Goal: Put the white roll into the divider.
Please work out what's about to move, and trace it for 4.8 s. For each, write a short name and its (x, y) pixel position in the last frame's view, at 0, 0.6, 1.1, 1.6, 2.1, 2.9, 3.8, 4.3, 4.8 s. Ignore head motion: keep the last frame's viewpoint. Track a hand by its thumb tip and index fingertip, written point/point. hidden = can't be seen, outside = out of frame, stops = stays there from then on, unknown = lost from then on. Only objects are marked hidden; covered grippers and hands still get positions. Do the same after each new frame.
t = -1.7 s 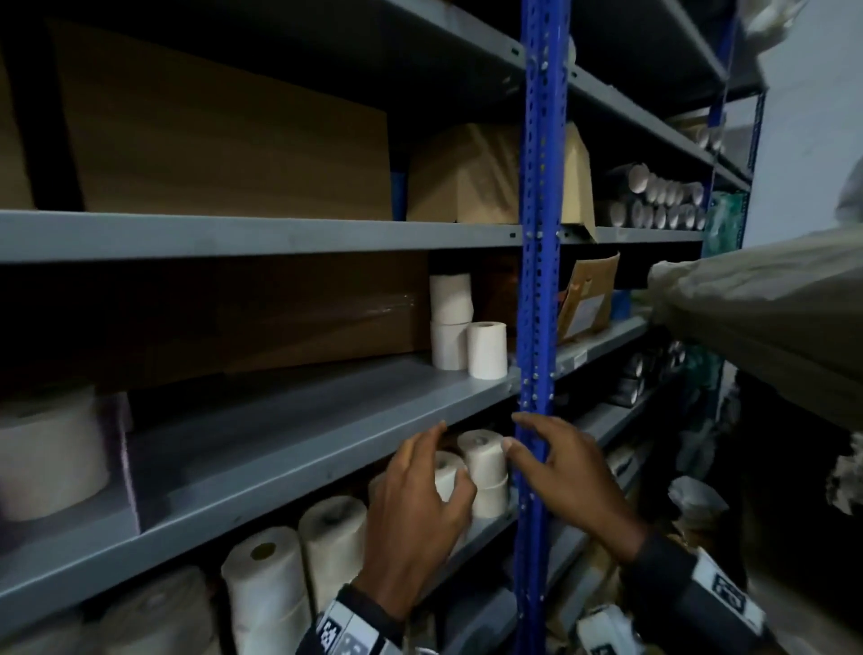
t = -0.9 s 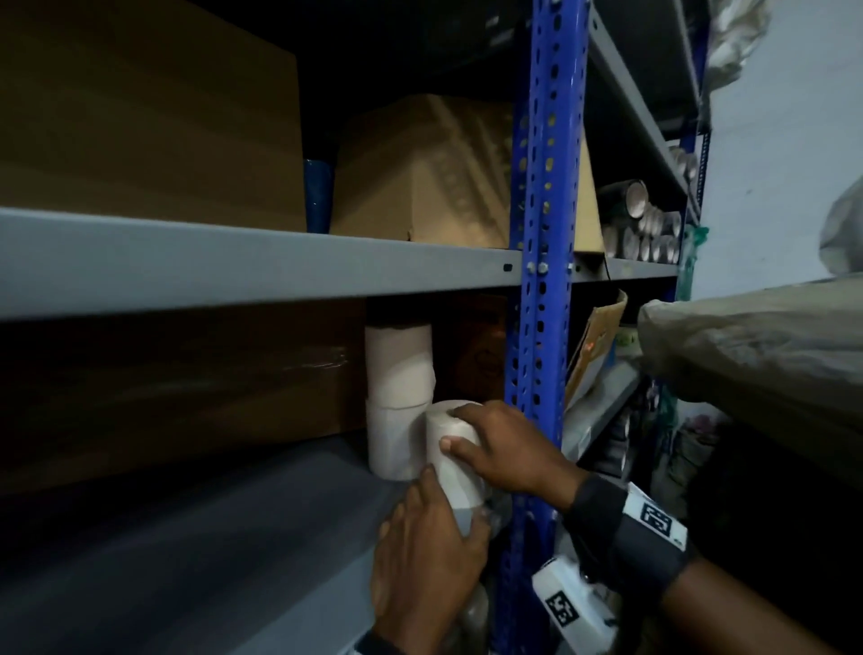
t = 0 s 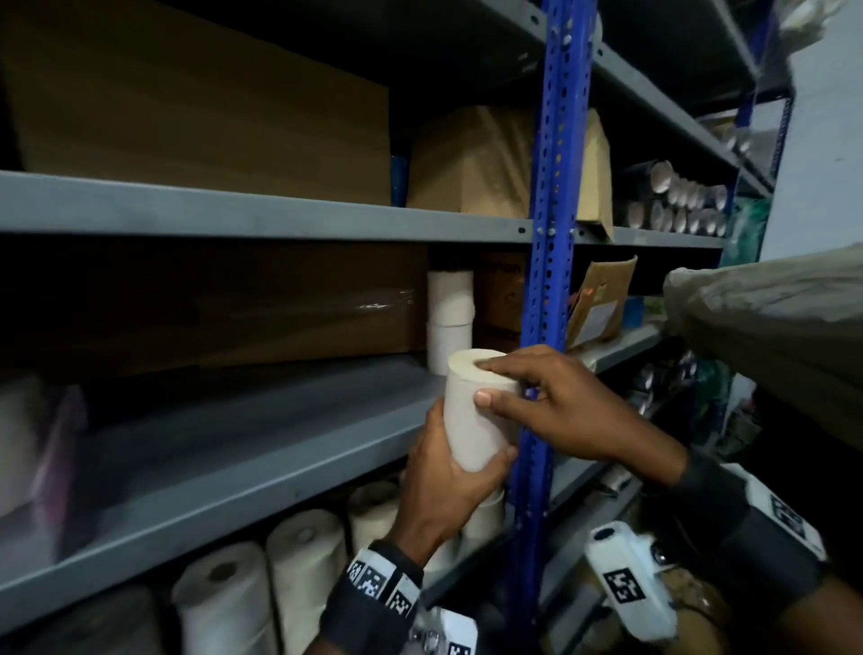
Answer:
white paper roll: (479, 409) outside hidden hidden hidden outside outside stops
left hand: (510, 454)/(467, 399) outside unknown
right hand: (477, 396)/(472, 365) outside unknown

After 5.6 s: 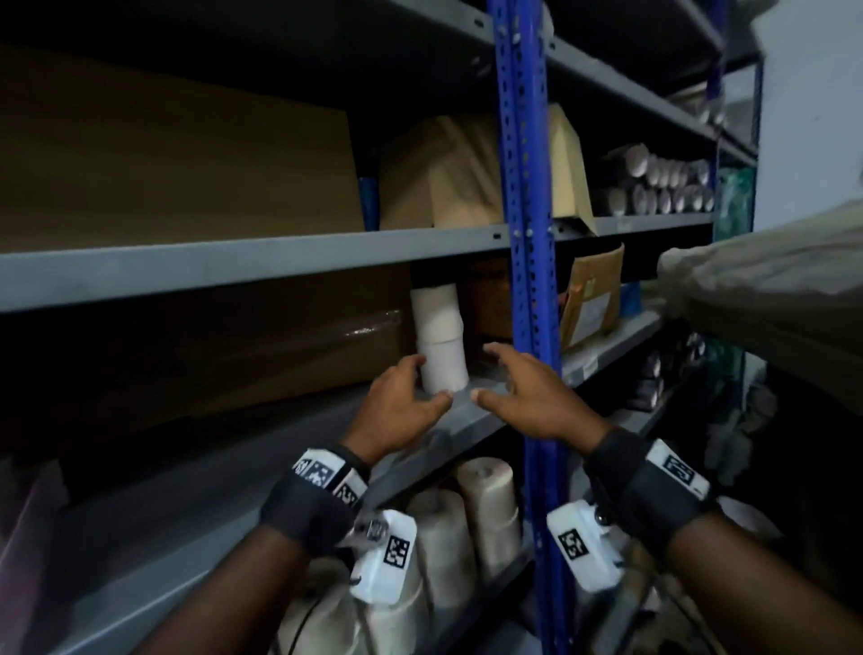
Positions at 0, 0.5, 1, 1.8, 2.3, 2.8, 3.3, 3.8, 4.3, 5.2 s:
white paper roll: (437, 312) (436, 315) (436, 316) (476, 342) (457, 487) outside hidden outside outside outside
left hand: (450, 393)/(426, 356) (437, 332)/(440, 315) (446, 325)/(445, 310) (479, 366)/(476, 346) (456, 568)/(445, 458) outside unknown
right hand: (471, 393)/(484, 343) (442, 306)/(450, 283) (438, 302)/(434, 289) (482, 317)/(471, 293) (496, 461)/(465, 436) unknown

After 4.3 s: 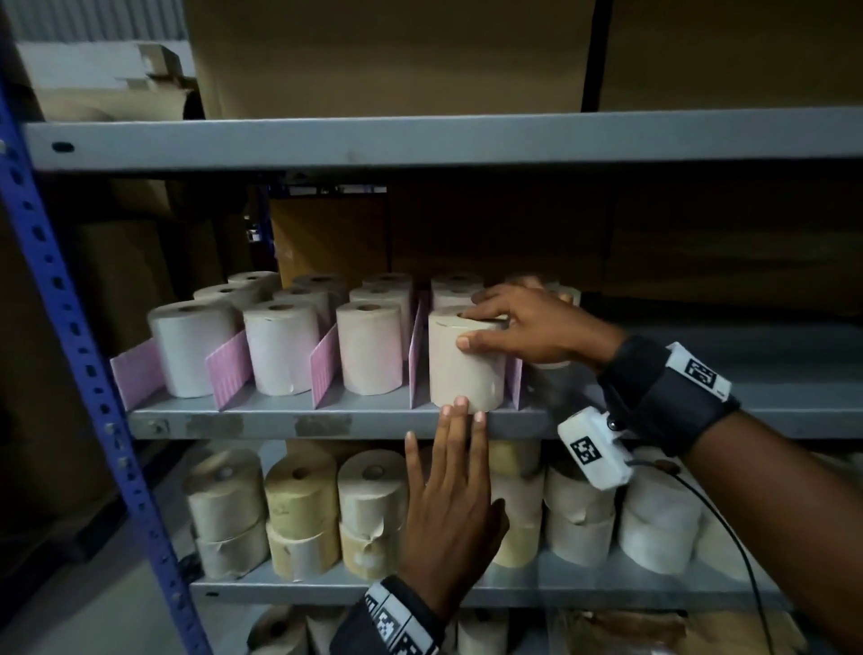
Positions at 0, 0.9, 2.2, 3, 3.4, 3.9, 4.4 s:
left hand: (493, 517)/(472, 421) (482, 501)/(470, 425) outside outside outside outside outside
right hand: (463, 339)/(458, 313) (455, 331)/(456, 306) outside outside outside outside outside

